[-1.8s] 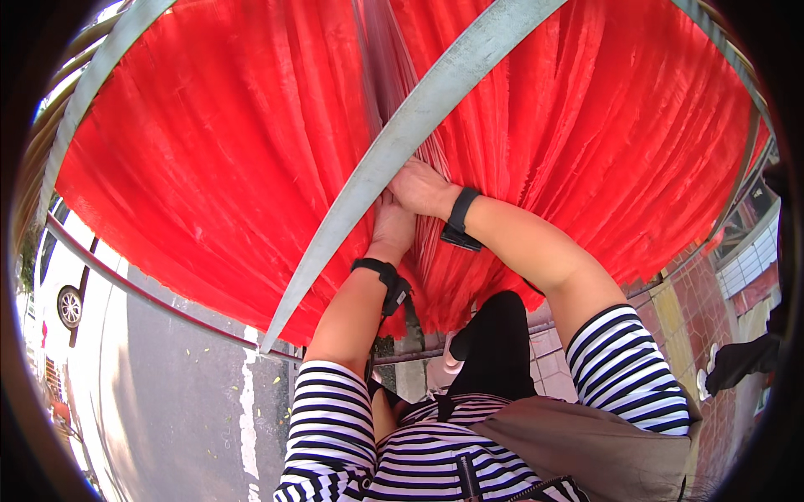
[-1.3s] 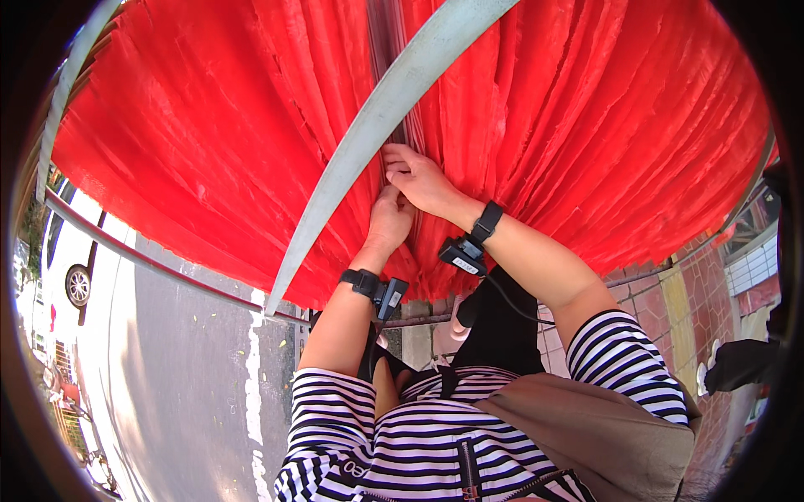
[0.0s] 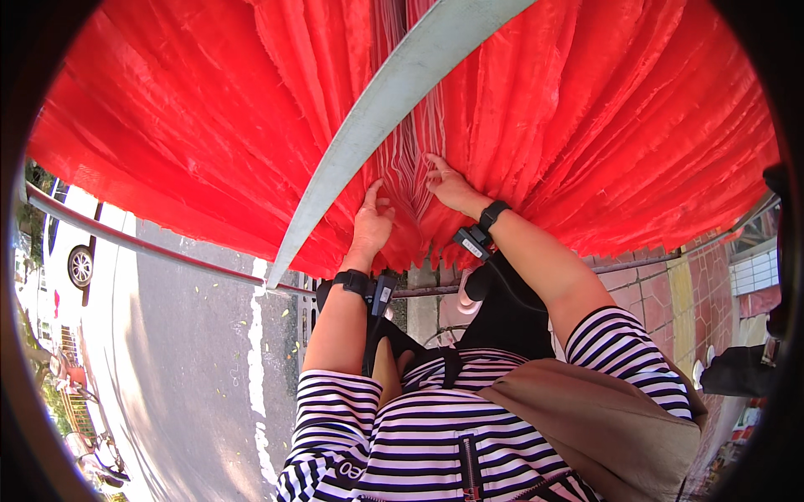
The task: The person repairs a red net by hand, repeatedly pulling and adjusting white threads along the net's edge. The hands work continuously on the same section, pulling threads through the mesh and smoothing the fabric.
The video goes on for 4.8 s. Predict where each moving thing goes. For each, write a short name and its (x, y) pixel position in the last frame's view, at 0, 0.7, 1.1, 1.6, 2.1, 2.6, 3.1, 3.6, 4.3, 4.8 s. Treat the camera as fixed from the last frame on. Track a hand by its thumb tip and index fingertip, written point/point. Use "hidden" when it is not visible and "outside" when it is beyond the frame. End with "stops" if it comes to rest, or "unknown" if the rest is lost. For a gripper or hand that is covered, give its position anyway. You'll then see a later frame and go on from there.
red net with white threads: (421, 125) (440, 128) (427, 124) (421, 146) (422, 150) (425, 156) (419, 143) (424, 142) (428, 150) (409, 155)
left hand: (387, 210)/(379, 179) (440, 233)/(414, 200) (414, 206)/(409, 205) (384, 219)/(387, 219) (398, 227)/(401, 226) (378, 230)/(385, 232) (364, 231)/(371, 231) (356, 237)/(365, 239) (366, 245)/(375, 244) (366, 249)/(374, 250)
right hand: (426, 184)/(428, 155) (444, 187)/(446, 160) (422, 199)/(422, 176) (443, 208)/(446, 209) (427, 233)/(433, 225) (462, 229)/(468, 235) (496, 235)/(501, 241) (513, 231)/(518, 234) (484, 243)/(490, 245) (422, 245)/(420, 243)

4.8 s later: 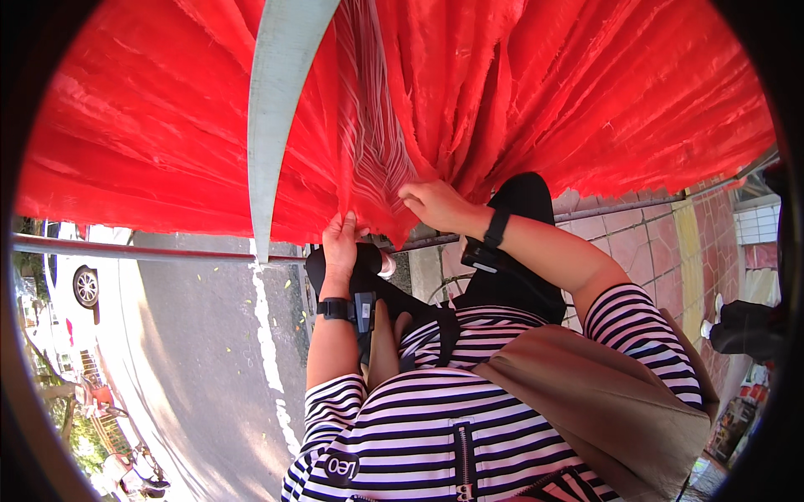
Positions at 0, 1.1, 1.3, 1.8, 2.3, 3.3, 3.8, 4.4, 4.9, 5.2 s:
red net with white threads: (383, 107) (397, 127) (397, 126) (398, 121) (387, 105) (351, 87) (324, 65) (332, 53) (359, 54) (378, 45)
left hand: (351, 213)/(360, 212) (344, 209)/(352, 204) (344, 208)/(352, 204) (342, 209)/(348, 206) (346, 209)/(351, 206) (332, 209)/(340, 210) (335, 210)/(343, 208) (338, 211)/(345, 213) (343, 207)/(350, 210) (351, 198)/(355, 205)
right hand: (409, 201)/(407, 199) (457, 179)/(456, 174) (467, 175)/(466, 171) (466, 173)/(466, 169) (424, 187)/(417, 179) outside/(330, 12) outside outside outside outside

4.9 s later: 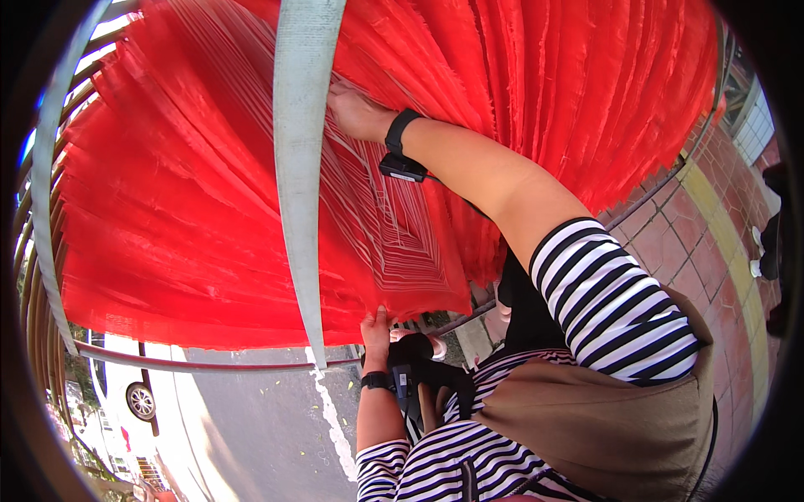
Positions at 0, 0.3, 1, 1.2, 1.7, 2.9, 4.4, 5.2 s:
red net with white threads: (352, 176) (364, 163) (373, 145) (372, 152) (377, 176) (398, 146) (396, 144) (371, 111)
left hand: (380, 305)/(387, 307) (384, 296)/(390, 302) (453, 258)/(459, 256) (427, 194)/(432, 181) (354, 193)/(328, 168) (425, 209)/(420, 201) (377, 192)/(378, 196) (373, 200)/(371, 202)
right hand: (339, 105)/(314, 95) (361, 94)/(343, 85) (351, 93)/(349, 81) (353, 108)/(339, 103) (332, 135)/(316, 127) (424, 203)/(425, 179) (451, 175)/(451, 173) (368, 188)/(354, 161)

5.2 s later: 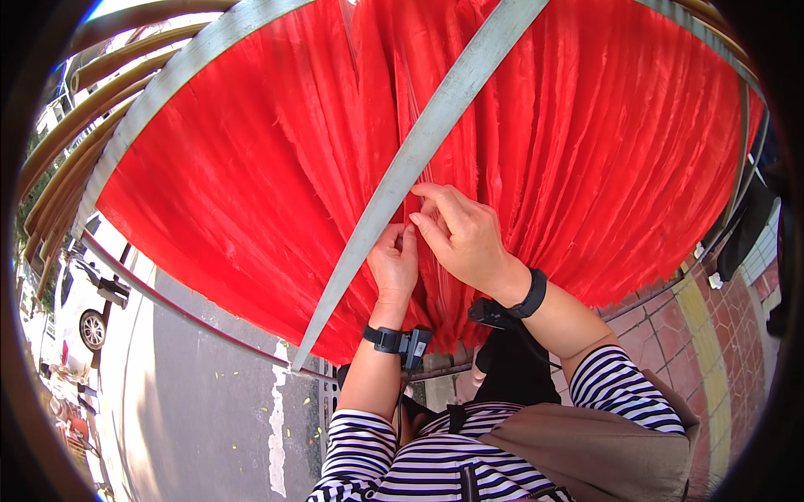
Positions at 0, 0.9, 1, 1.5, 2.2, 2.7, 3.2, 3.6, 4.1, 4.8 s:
red net with white threads: (440, 157) (438, 173) (432, 176) (439, 200) (430, 190) (428, 168) (436, 161) (435, 165) (426, 169) (426, 166)
left hand: (410, 229)/(407, 231) (404, 227)/(402, 229) (400, 229)/(397, 229) (394, 225)/(394, 227) (405, 226)/(399, 227) (396, 220)/(393, 230) (422, 227)/(412, 240) (448, 207)/(455, 203) (416, 206)/(413, 178) (412, 205)/(407, 176)
right hand: (424, 212)/(422, 188) (458, 163)/(467, 143) (450, 168)/(458, 155) (476, 170)/(485, 169) (421, 240)/(413, 223) (430, 205)/(421, 175) (438, 208)/(429, 180) (426, 232)/(420, 221) (441, 223)/(436, 194) (435, 214)/(428, 184)

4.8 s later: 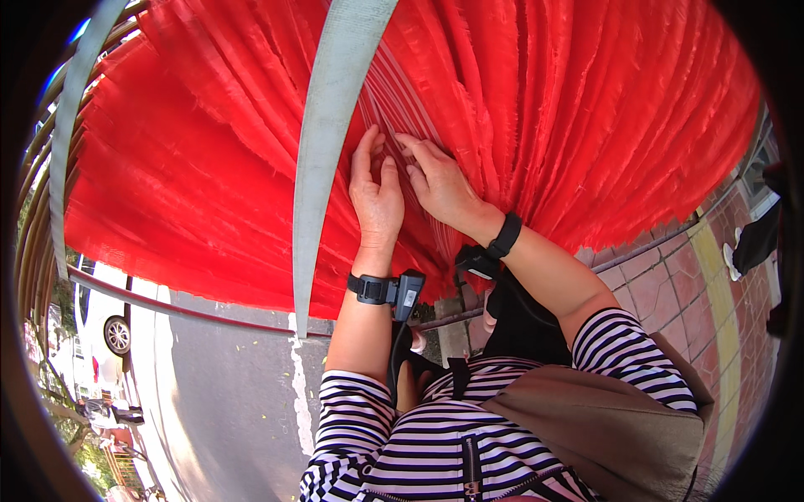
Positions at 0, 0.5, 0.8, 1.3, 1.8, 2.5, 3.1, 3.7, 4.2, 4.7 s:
red net with white threads: (396, 113) (404, 120) (406, 125) (409, 129) (415, 140) (417, 144) (425, 140) (419, 149) (419, 153) (424, 152)
left hand: (386, 160)/(375, 127) (380, 159)/(373, 130) (374, 157)/(366, 128) (378, 158)/(377, 134) (406, 184)/(413, 177) (399, 193)/(395, 173) (400, 194)/(396, 172) (429, 217)/(437, 205) (419, 218)/(419, 203) (413, 215)/(410, 200)
right hand: (413, 166)/(400, 133) (437, 150)/(425, 116) (443, 147)/(431, 114) (441, 157)/(426, 130) (427, 188)/(418, 173) (447, 187)/(437, 163) (459, 184)/(450, 160) (434, 212)/(424, 196) (438, 211)/(429, 192) (458, 200)/(448, 180)

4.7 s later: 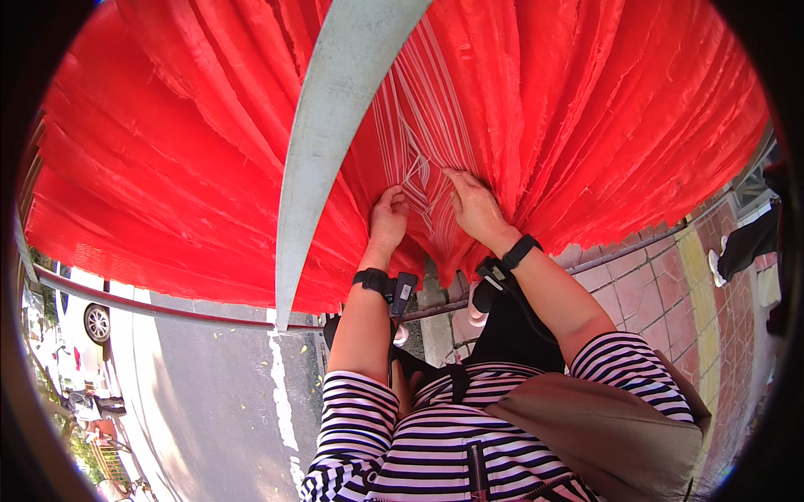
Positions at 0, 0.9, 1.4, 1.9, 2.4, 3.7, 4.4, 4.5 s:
red net with white threads: (421, 138) (428, 156) (428, 156) (429, 154) (432, 162) (419, 175) (429, 177) (431, 177)
left hand: (404, 204)/(401, 188) (431, 212)/(426, 210) (413, 217)/(410, 220) (405, 230)/(403, 234) (425, 230)/(410, 236) (417, 238)/(414, 239) (414, 236)/(408, 238) (410, 236)/(405, 239)
right hand: (456, 192)/(447, 170) (447, 212)/(441, 208) (451, 215)/(444, 201) (459, 218)/(454, 196) (456, 224)/(451, 204) (425, 253)/(435, 226) (460, 230)/(461, 225) (464, 228)/(466, 222)

